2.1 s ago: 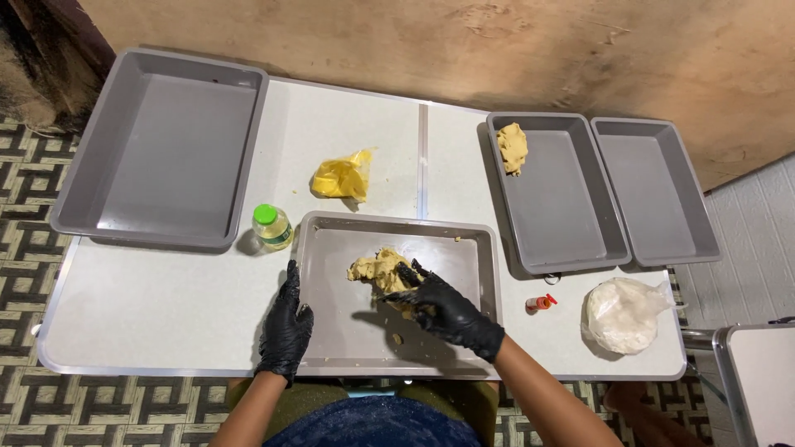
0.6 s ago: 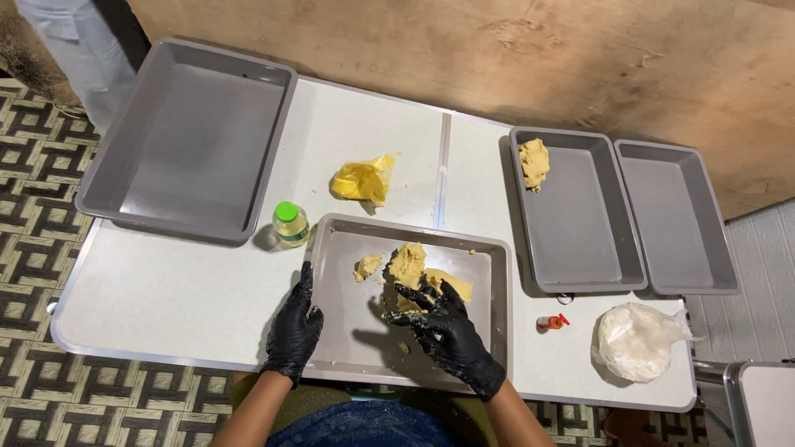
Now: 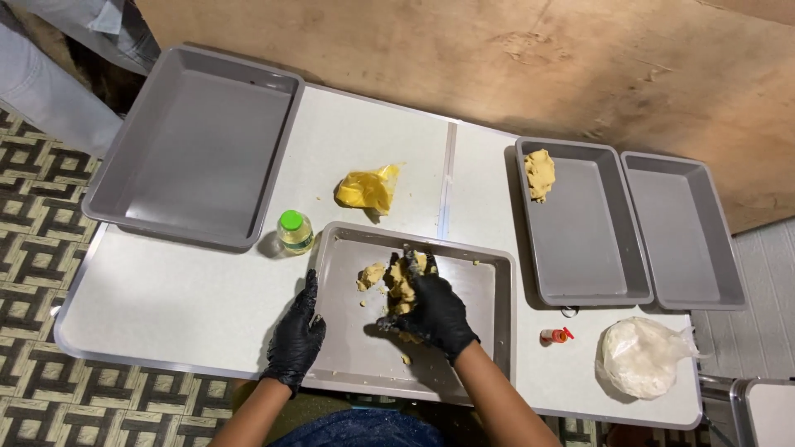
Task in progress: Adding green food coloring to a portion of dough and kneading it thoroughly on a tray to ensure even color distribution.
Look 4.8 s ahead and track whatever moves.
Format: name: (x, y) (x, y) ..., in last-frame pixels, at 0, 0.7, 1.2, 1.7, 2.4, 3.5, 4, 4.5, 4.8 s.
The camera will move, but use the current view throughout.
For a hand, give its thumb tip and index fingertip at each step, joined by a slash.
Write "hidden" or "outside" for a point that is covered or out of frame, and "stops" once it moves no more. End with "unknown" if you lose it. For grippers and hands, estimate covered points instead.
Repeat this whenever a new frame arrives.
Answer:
large lump of yellow dough: (402, 286) (418, 294) (398, 288) (401, 291) (390, 294) (407, 312) (388, 317) (414, 302) (404, 302)
right hand: (389, 321)/(413, 262) (415, 294)/(431, 260) (408, 333)/(407, 315) (469, 269)/(475, 259) (364, 280)/(370, 260) (432, 310)/(426, 273) (383, 337)/(385, 294) (416, 307)/(425, 265) (401, 338)/(403, 295)

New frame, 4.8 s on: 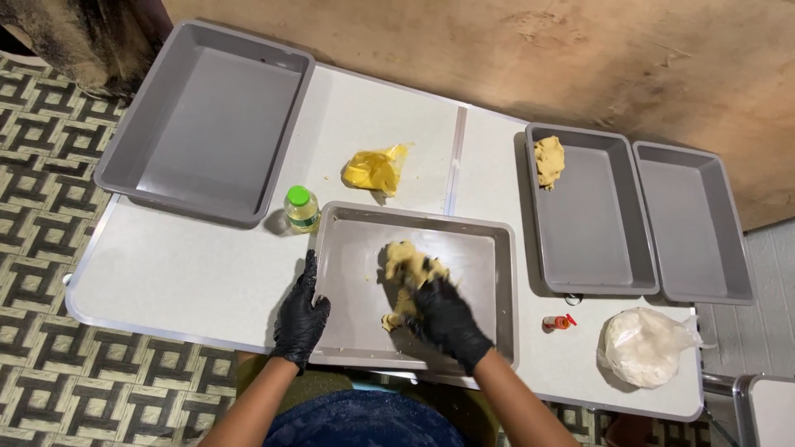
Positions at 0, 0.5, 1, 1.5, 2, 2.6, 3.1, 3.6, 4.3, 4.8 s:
large lump of yellow dough: (409, 279) (414, 283) (410, 299) (410, 301) (411, 301) (413, 305) (397, 292) (419, 285) (419, 300) (404, 311)
left hand: (334, 288)/(322, 263) (334, 290)/(325, 262) (322, 302)/(317, 255) (322, 304)/(316, 256) (322, 301)/(316, 255) (326, 293)/(317, 251) (328, 293)/(321, 254) (336, 285)/(329, 262) (332, 292)/(323, 262) (321, 300)/(313, 256)
right hand: (405, 315)/(407, 273) (433, 256)/(437, 241) (366, 285)/(368, 270) (413, 278)/(424, 260) (433, 303)/(422, 278) (447, 318)/(455, 277) (376, 320)/(401, 268) (415, 271)/(425, 248) (442, 277)/(447, 254) (382, 275)/(395, 270)

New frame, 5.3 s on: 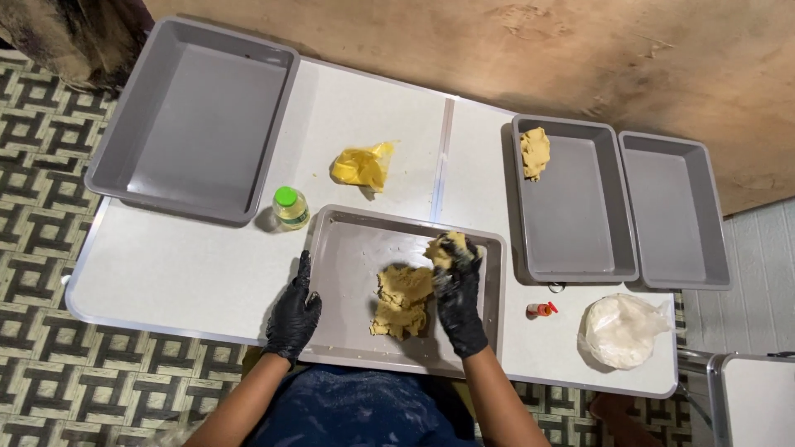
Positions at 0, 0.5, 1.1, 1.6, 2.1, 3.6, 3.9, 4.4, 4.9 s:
large lump of yellow dough: (414, 292) (401, 294) (393, 281) (427, 283) (405, 283) (400, 292) (404, 289) (379, 292) (397, 283)
left hand: (326, 286)/(317, 267) (324, 290)/(315, 263) (316, 297)/(306, 254) (316, 299)/(304, 257) (330, 284)/(320, 264) (332, 288)/(318, 267) (330, 287)/(316, 266) (315, 301)/(304, 258) (317, 300)/(305, 256)
right hand: (443, 260)/(452, 239) (404, 309)/(410, 249) (394, 287)/(385, 257) (430, 275)/(441, 249) (441, 284)/(437, 273) (382, 322)/(384, 291) (447, 270)/(440, 252) (365, 312)/(374, 262) (395, 261)/(401, 238)

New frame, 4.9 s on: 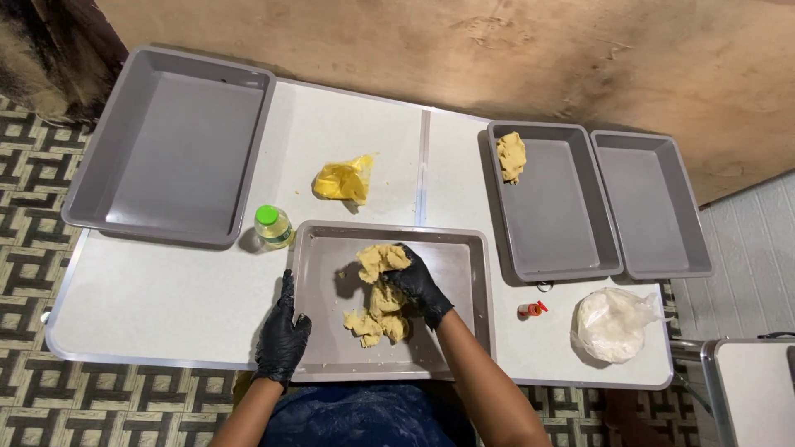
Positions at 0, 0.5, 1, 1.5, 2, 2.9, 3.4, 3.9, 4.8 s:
gray plastic tray: (391, 300) (395, 299) (401, 296) (396, 294) (396, 290) (393, 285) (396, 282) (395, 292) (391, 288)
left hand: (302, 318)/(286, 274) (306, 316)/(293, 271) (323, 301)/(310, 282) (319, 299)/(304, 280) (316, 304)/(302, 276) (309, 311)/(293, 270) (316, 307)/(295, 273) (310, 313)/(293, 274) (309, 302)/(287, 275)
right hand: (379, 272)/(384, 250) (435, 306)/(423, 291) (363, 293)/(369, 262) (380, 306)/(384, 270) (372, 273)/(377, 281) (381, 262)/(385, 272) (313, 299)/(328, 316) (389, 263)/(399, 274) (435, 276)/(430, 251)

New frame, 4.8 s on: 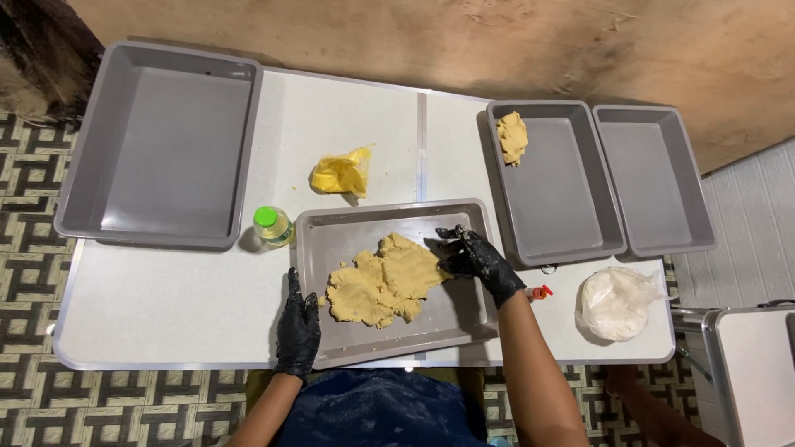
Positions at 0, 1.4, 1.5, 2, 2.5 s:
large lump of yellow dough: (385, 281) (415, 305) (416, 309) (422, 301) (424, 298)
gray plastic tray: (395, 281) (406, 293) stops
left hand: (313, 299)/(290, 272) (326, 306)/(311, 274) (334, 311)/(326, 277) (355, 321)/(358, 291) (469, 359)/(469, 331)
right hand: (438, 264)/(432, 239) (429, 326)/(421, 297) (434, 329)/(429, 300) (458, 307)/(449, 294) (515, 262)/(511, 233)

